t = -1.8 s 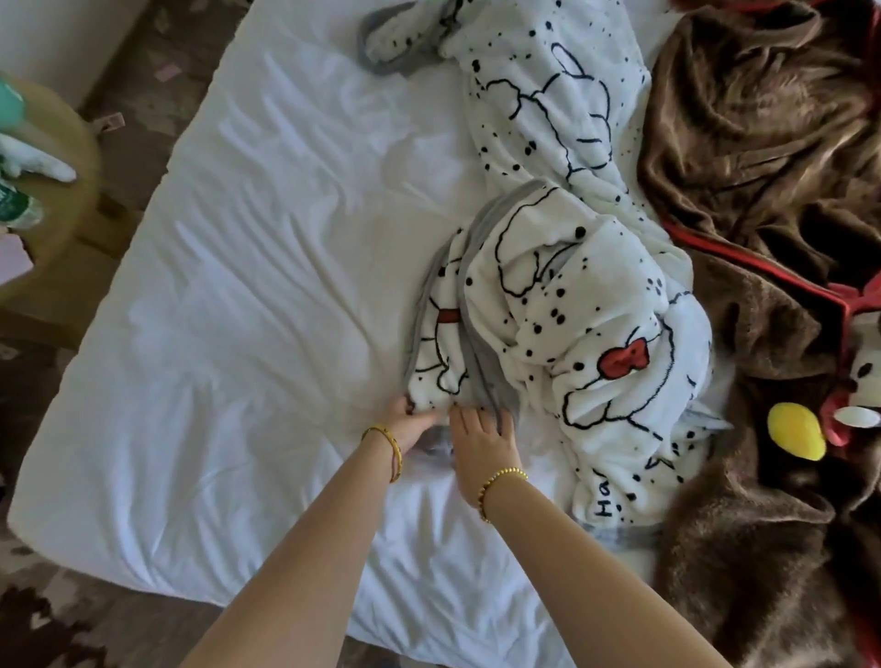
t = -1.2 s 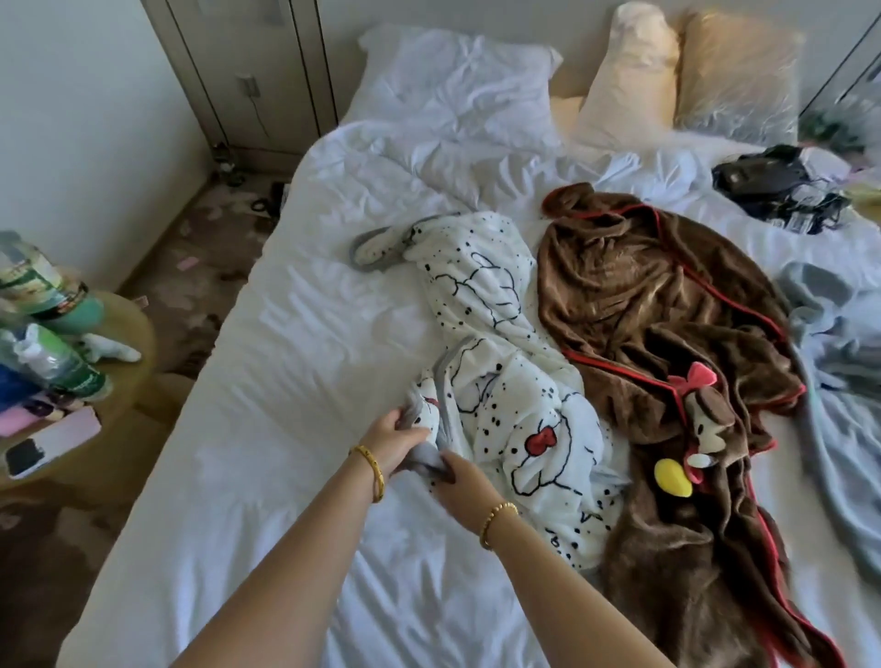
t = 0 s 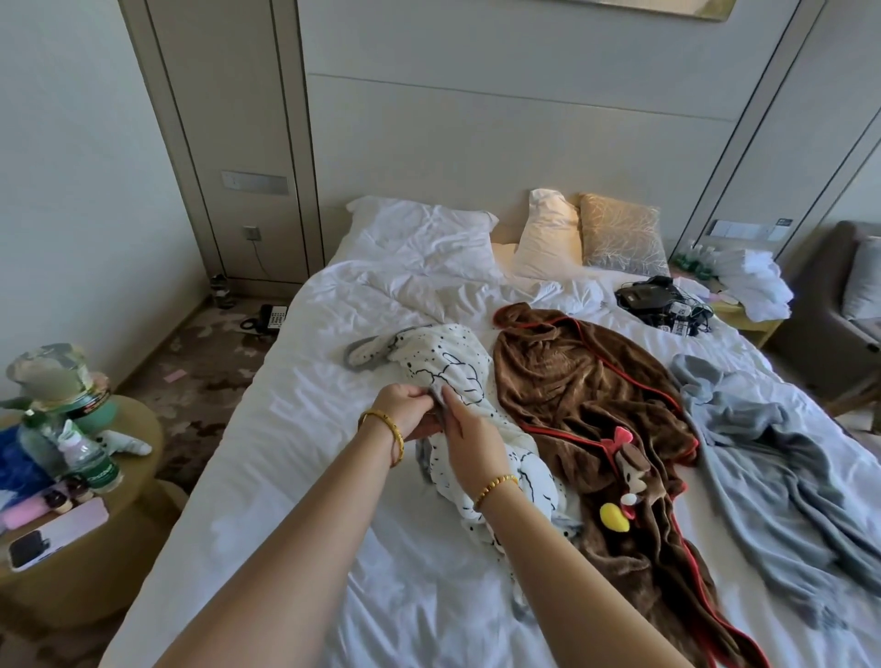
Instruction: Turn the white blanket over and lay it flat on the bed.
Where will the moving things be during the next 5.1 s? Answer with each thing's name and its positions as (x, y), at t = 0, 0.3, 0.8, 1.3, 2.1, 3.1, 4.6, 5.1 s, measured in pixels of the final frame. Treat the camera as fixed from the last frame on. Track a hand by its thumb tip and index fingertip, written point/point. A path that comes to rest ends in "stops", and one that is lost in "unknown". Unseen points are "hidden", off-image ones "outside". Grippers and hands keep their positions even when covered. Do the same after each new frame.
white patterned blanket with gray trim: (461, 399) (462, 395) (455, 423) (462, 447) (443, 443) (442, 458) (453, 456) (445, 462)
left hand: (437, 399)/(448, 399) (435, 383)/(444, 393) (381, 373)/(380, 352) (348, 400)/(365, 395) (364, 348)/(378, 357) (437, 457)/(430, 468) (371, 442)/(397, 432) (339, 419)/(349, 411)
right hand: (444, 409)/(437, 382) (443, 406)/(437, 377) (467, 449)/(465, 453) (475, 368)/(479, 380) (464, 464)/(473, 457) (459, 415)/(438, 411) (449, 560)/(457, 531) (485, 360)/(485, 352)

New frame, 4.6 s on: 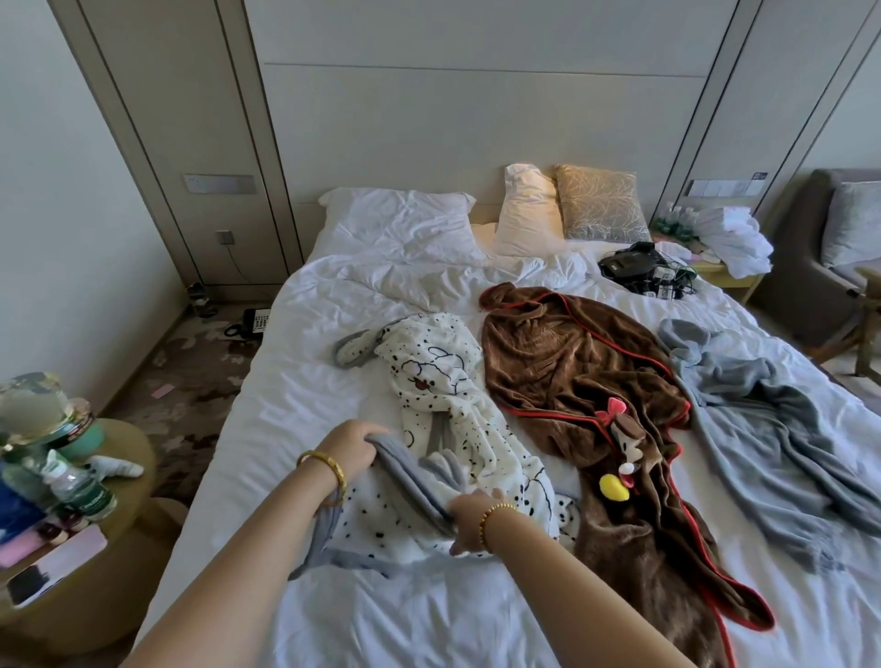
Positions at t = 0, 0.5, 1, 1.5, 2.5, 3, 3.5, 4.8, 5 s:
white patterned blanket with gray trim: (447, 448) (439, 454) (445, 441) (447, 437) (444, 454) (450, 461) (429, 458) (437, 459) (437, 444)
left hand: (360, 445)/(386, 430) (325, 424)/(335, 414) (381, 412)/(388, 434) (393, 378)/(405, 391) (429, 396)/(430, 392) (444, 392)/(459, 411) (393, 380)/(404, 381) (413, 366)/(425, 371) (380, 348)/(393, 352)
right hand: (452, 553)/(458, 522) (469, 350)/(468, 341) (470, 469)/(461, 469) (467, 427)/(456, 438) (446, 403)/(452, 387) (452, 399)/(449, 400) (429, 404)/(434, 412) (431, 437)/(456, 448) (442, 466)/(466, 467)

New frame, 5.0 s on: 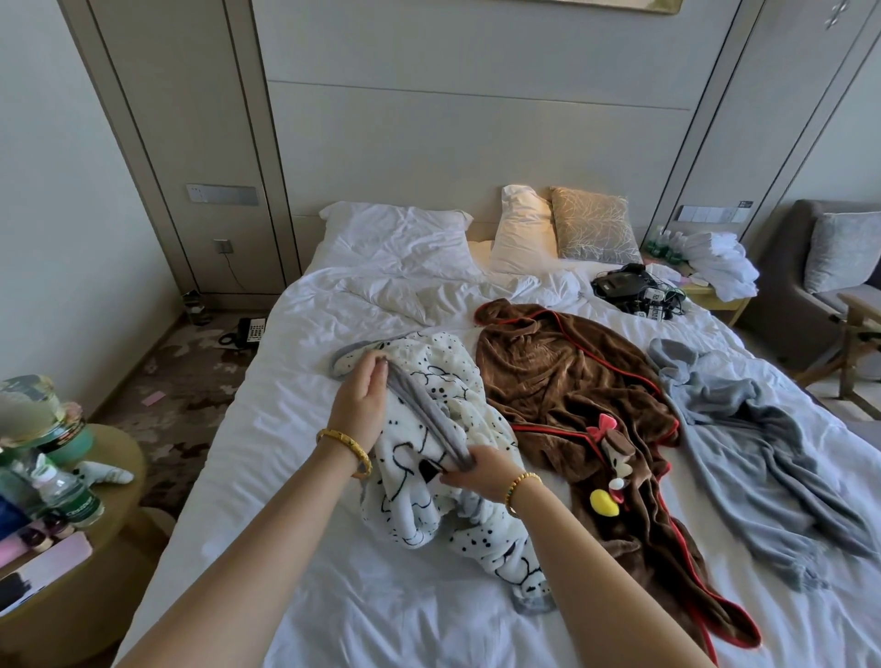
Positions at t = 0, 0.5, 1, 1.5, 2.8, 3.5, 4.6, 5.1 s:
white patterned blanket with gray trim: (434, 452) (453, 432) (452, 479) (462, 445) (453, 478) (453, 469) stops
left hand: (382, 357)/(394, 361) (335, 366)/(341, 372) (439, 405)/(433, 417) (364, 327)/(375, 330) (430, 362)/(432, 358) (357, 365)/(364, 364) (376, 362)/(380, 362) (346, 365)/(353, 356)
right hand: (437, 475)/(461, 476) (448, 355)/(454, 352) (452, 404)/(456, 402) (542, 443)/(538, 420) (438, 415)/(454, 412) (536, 452)/(524, 444) (524, 436)/(507, 434) (495, 452)/(492, 452)

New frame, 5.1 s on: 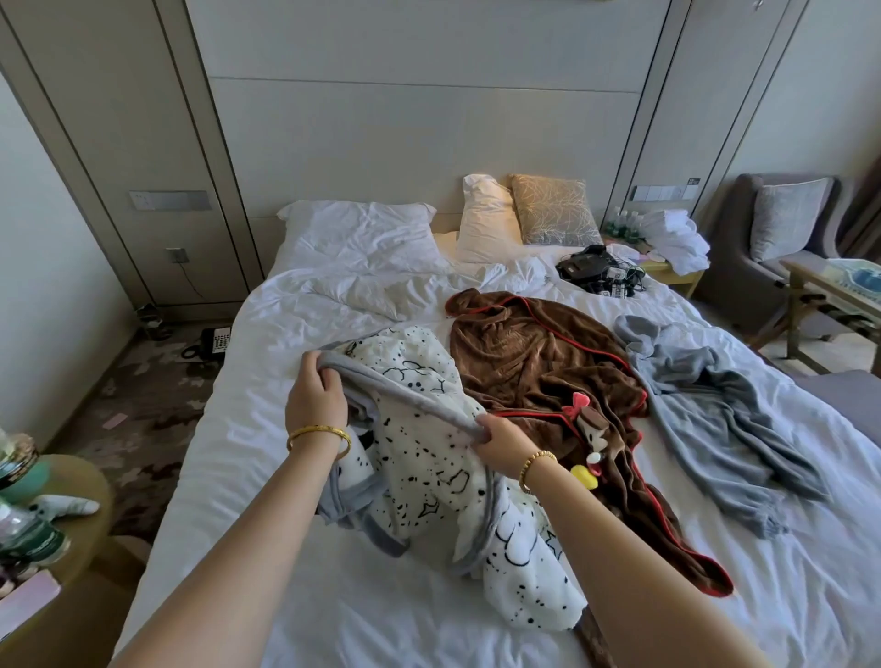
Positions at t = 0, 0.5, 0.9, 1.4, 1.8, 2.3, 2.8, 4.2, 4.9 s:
white patterned blanket with gray trim: (434, 461) (435, 474) (436, 488) (442, 471) (441, 466) (450, 453) (429, 453) stops
left hand: (317, 366)/(323, 357) (369, 353)/(377, 339) (358, 358)/(369, 347) (365, 348)/(374, 341) (363, 349)/(372, 339) (371, 344)/(379, 331) (313, 378)/(313, 381) (389, 432)/(377, 407) (381, 412)/(380, 417)
right hand: (474, 439)/(471, 439) (419, 439)/(427, 447) (419, 452)/(415, 445) (425, 458)/(439, 464) (422, 447)/(433, 460) (432, 460)/(441, 460) (526, 421)/(522, 411) (512, 410)/(495, 402) (479, 456)/(483, 445)

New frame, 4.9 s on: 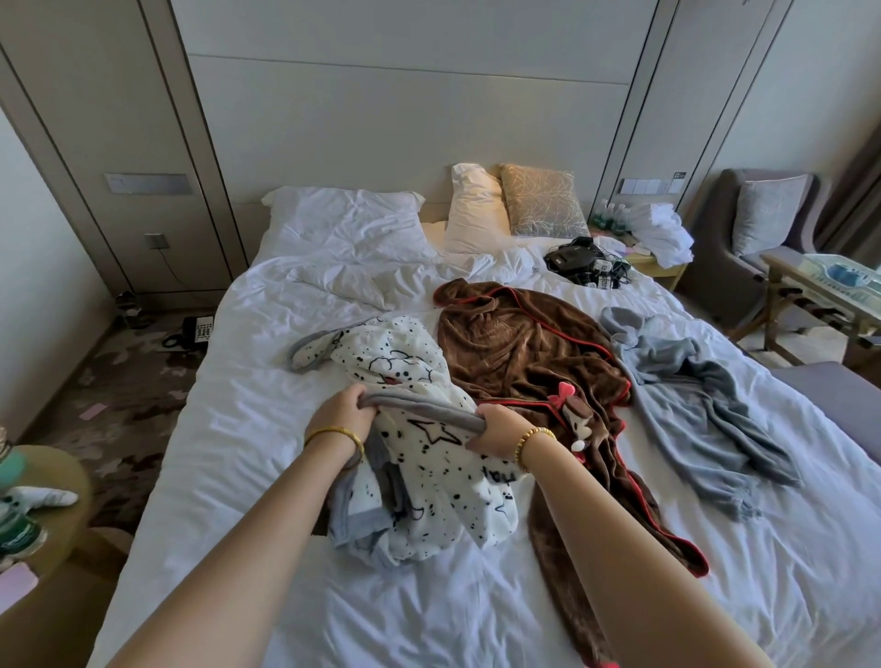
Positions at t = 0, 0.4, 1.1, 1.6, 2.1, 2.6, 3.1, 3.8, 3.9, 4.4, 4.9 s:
white patterned blanket with gray trim: (413, 441) (416, 445) (418, 446) (419, 450) (422, 447) (418, 444) (411, 444) (417, 453) (415, 453) (418, 460) (409, 450)
left hand: (369, 399)/(368, 405) (385, 410)/(383, 417) (426, 444)/(434, 437) (389, 496)/(358, 449) (389, 470)/(384, 479) (397, 402)/(406, 397) (430, 462)/(422, 426) (402, 407)/(406, 421) (420, 414)/(425, 419) (412, 476)/(407, 474) (416, 440)/(399, 435)
right hand: (467, 443)/(471, 433) (468, 404)/(462, 403) (430, 464)/(417, 415) (475, 367)/(459, 359) (480, 352)/(460, 344) (438, 440)/(461, 398) (437, 414)/(447, 412) (423, 480)/(437, 444) (435, 472)/(450, 462) (438, 432)/(428, 419) (460, 440)/(459, 430)

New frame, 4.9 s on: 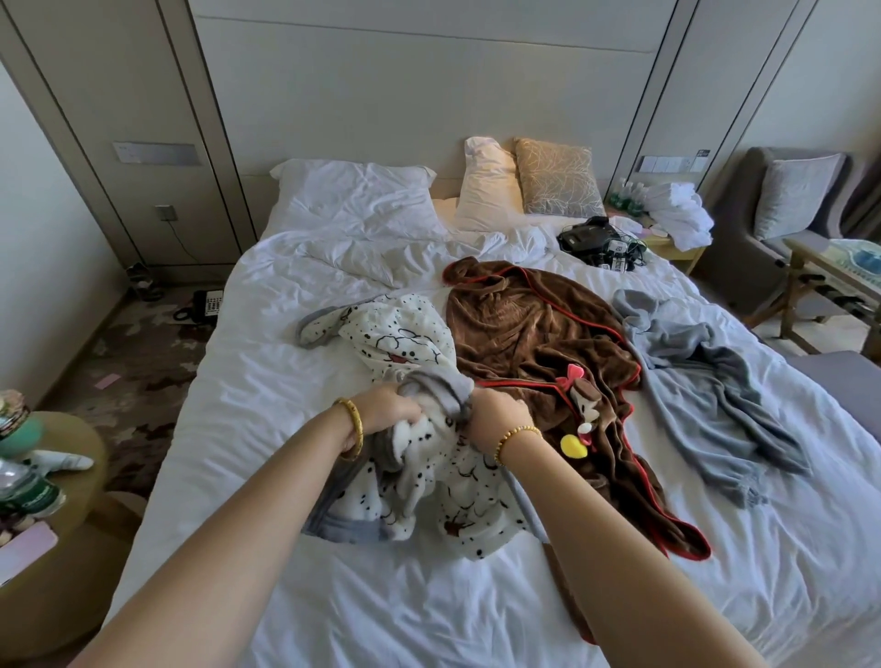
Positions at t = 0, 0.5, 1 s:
left hand: (423, 417)/(405, 412) (382, 418)/(380, 430) (422, 450)/(408, 438)
right hand: (467, 419)/(466, 408) (445, 412)/(437, 403) (487, 394)/(489, 393)

